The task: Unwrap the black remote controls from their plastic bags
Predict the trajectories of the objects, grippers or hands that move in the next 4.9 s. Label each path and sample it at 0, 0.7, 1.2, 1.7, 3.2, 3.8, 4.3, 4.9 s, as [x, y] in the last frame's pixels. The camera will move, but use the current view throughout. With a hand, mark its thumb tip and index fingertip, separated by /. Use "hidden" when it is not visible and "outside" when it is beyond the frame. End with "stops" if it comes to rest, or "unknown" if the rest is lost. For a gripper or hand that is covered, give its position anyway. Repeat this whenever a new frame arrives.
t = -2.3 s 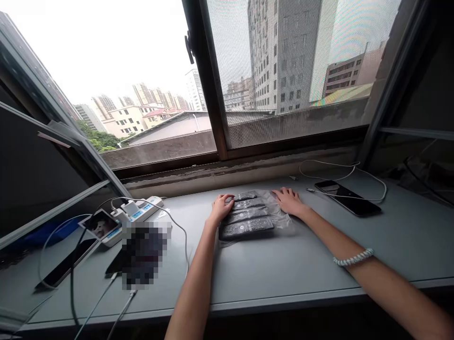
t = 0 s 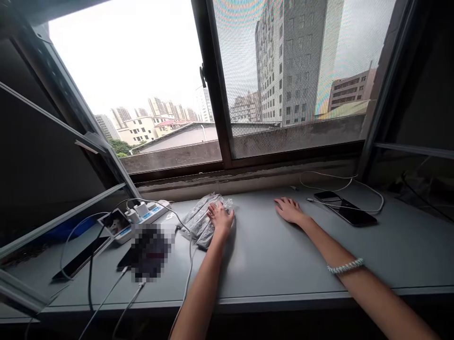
black remote control: [210, 232] [210, 233] [208, 229] [232, 223] [235, 221] [234, 212] [247, 205] [269, 198]
clear plastic bag: [213, 228] [213, 229] [212, 225] [239, 221] [241, 219] [240, 211] [241, 208] [249, 212]
left hand: [231, 209]/[222, 206] [243, 214]/[240, 208] [226, 216]/[218, 210] [256, 219]/[249, 212] [257, 221]/[252, 211] [248, 216]/[248, 206] [245, 213]/[244, 204] [253, 214]/[247, 213]
right hand: [277, 206]/[275, 201] [277, 206]/[274, 201] [277, 206]/[274, 201] [265, 208]/[265, 210] [256, 210]/[259, 216] [256, 207]/[258, 212] [264, 199]/[263, 202] [288, 183]/[284, 186]

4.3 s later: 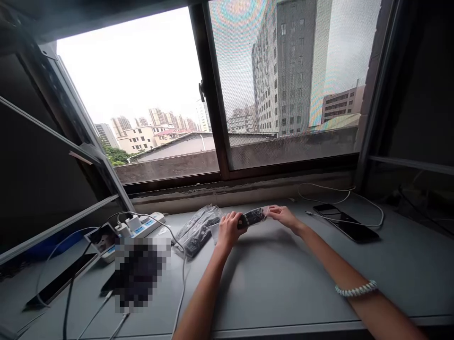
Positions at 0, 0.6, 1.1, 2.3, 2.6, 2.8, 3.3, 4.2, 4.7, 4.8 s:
black remote control: [245, 219] [269, 211] hidden [275, 210] stops
black remote control: [200, 238] [200, 238] [200, 238] [200, 238] [202, 240] [208, 238] [212, 227] [233, 227] stops
clear plastic bag: [240, 222] [248, 226] [246, 224] [251, 237] stops
clear plastic bag: [202, 234] [202, 234] [202, 234] [202, 234] [205, 236] [211, 234] [217, 223] [238, 225] stops
left hand: [244, 227]/[243, 218] [253, 228]/[246, 227] [241, 221]/[238, 233] [222, 221]/[220, 216] [216, 228]/[210, 219] [218, 228]/[211, 220] [223, 224]/[224, 210] [251, 227]/[250, 213] [255, 231]/[256, 215] [253, 230]/[255, 215]
right hand: [264, 213]/[262, 216] [287, 196]/[284, 198] unknown

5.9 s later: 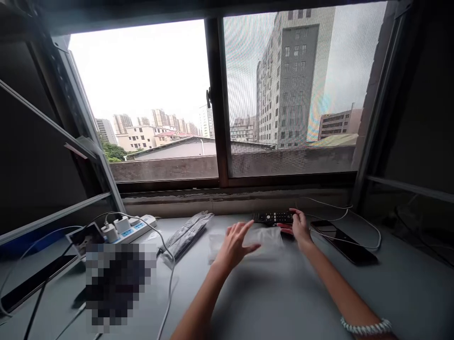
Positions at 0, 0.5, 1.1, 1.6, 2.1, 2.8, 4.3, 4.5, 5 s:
black remote control: [277, 218] [266, 230] [266, 230] [274, 231] stops
black remote control: [188, 242] [188, 242] [188, 242] [188, 242] [188, 242] [188, 242] [188, 240] [192, 243] [222, 231]
clear plastic bag: [192, 237] [192, 237] [192, 237] [192, 237] [192, 237] [192, 237] [192, 235] [196, 238] [230, 228]
left hand: [257, 245]/[254, 223] [256, 249]/[260, 245] [263, 257]/[263, 245] [223, 228]/[223, 220] [213, 227]/[217, 221] [223, 230]/[228, 232] [196, 238]/[191, 232] [198, 238]/[193, 231] [226, 230]/[231, 221]
right hand: [293, 213]/[290, 209] [269, 236]/[272, 230] [272, 232]/[271, 225] [273, 230]/[271, 225] [264, 230]/[259, 230] [261, 235]/[256, 235] [260, 239]/[255, 241] [260, 238]/[256, 241] [266, 220]/[262, 217]

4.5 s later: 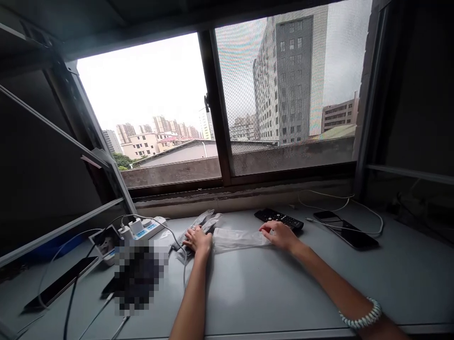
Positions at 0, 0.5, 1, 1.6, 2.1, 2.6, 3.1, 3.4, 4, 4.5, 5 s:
black remote control: [201, 238] [227, 224] [230, 225] [241, 231] [243, 228] [252, 219] [261, 217] [287, 212] [270, 221] [265, 224] [268, 220]
clear plastic bag: [204, 233] [234, 221] [237, 224] [246, 231] [246, 228] [239, 221] [246, 221] [238, 224] [244, 239] [241, 240] [243, 235]
left hand: [205, 234]/[201, 228] [231, 225]/[235, 216] [246, 231]/[239, 220] [260, 238]/[252, 225] [257, 235]/[251, 222] [241, 227]/[239, 216] [249, 228]/[244, 218] [243, 220]/[240, 221] [263, 241]/[265, 229] [261, 246]/[263, 238] [263, 233]/[266, 225]
right hand: [264, 230]/[260, 233] [267, 213]/[264, 210] [267, 223]/[266, 221] [265, 226]/[264, 228] [265, 226]/[264, 224] [276, 213]/[274, 212] [278, 206]/[276, 207] [302, 198]/[301, 198] [272, 221]/[269, 216] [271, 232]/[269, 225] [274, 233]/[271, 223]

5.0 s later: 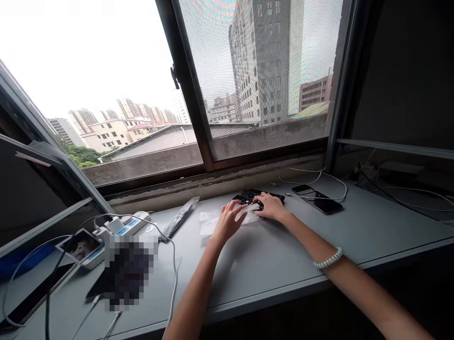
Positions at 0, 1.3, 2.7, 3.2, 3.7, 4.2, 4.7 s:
black remote control: [251, 201] [251, 199] [254, 212] stops
black remote control: [178, 221] [178, 221] [178, 222] [187, 228] [209, 210] [221, 217] [223, 215]
clear plastic bag: [181, 217] [181, 217] [181, 218] [190, 222] [215, 203] [230, 211] [229, 212]
left hand: [246, 215]/[249, 207] [251, 220]/[249, 212] [183, 224]/[182, 219] [191, 224]/[187, 221] [222, 208]/[213, 202] [236, 216]/[230, 208] [238, 218]/[230, 208]
right hand: [257, 212]/[254, 204] [257, 204]/[257, 199] [259, 203]/[262, 201] [260, 204]/[260, 201] [261, 195]/[258, 196] [259, 191]/[258, 194] [259, 199]/[257, 201]

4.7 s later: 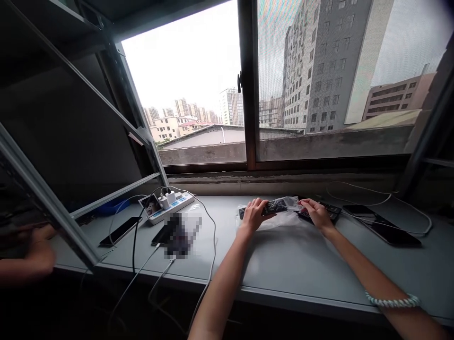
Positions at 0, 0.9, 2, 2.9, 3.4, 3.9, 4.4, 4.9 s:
black remote control: [262, 208] [268, 206] [271, 203] [269, 204] [284, 196] [304, 200] [316, 198] [304, 197]
clear plastic bag: [268, 207] [272, 206] [274, 203] [273, 204] [273, 198] [274, 203] [267, 215] [265, 214]
left hand: [276, 215]/[269, 204] [279, 214]/[275, 202] [277, 210]/[277, 195] [278, 210]/[278, 198] [269, 205]/[267, 195] [275, 203]/[267, 204] [268, 212]/[267, 209] [275, 217]/[274, 211]
right hand: [302, 202]/[298, 204] [296, 202]/[292, 206] [298, 199]/[291, 203] [295, 204]/[290, 205] [313, 191]/[310, 192] [323, 189]/[320, 193] [339, 199]/[337, 191] [317, 195]/[314, 189]

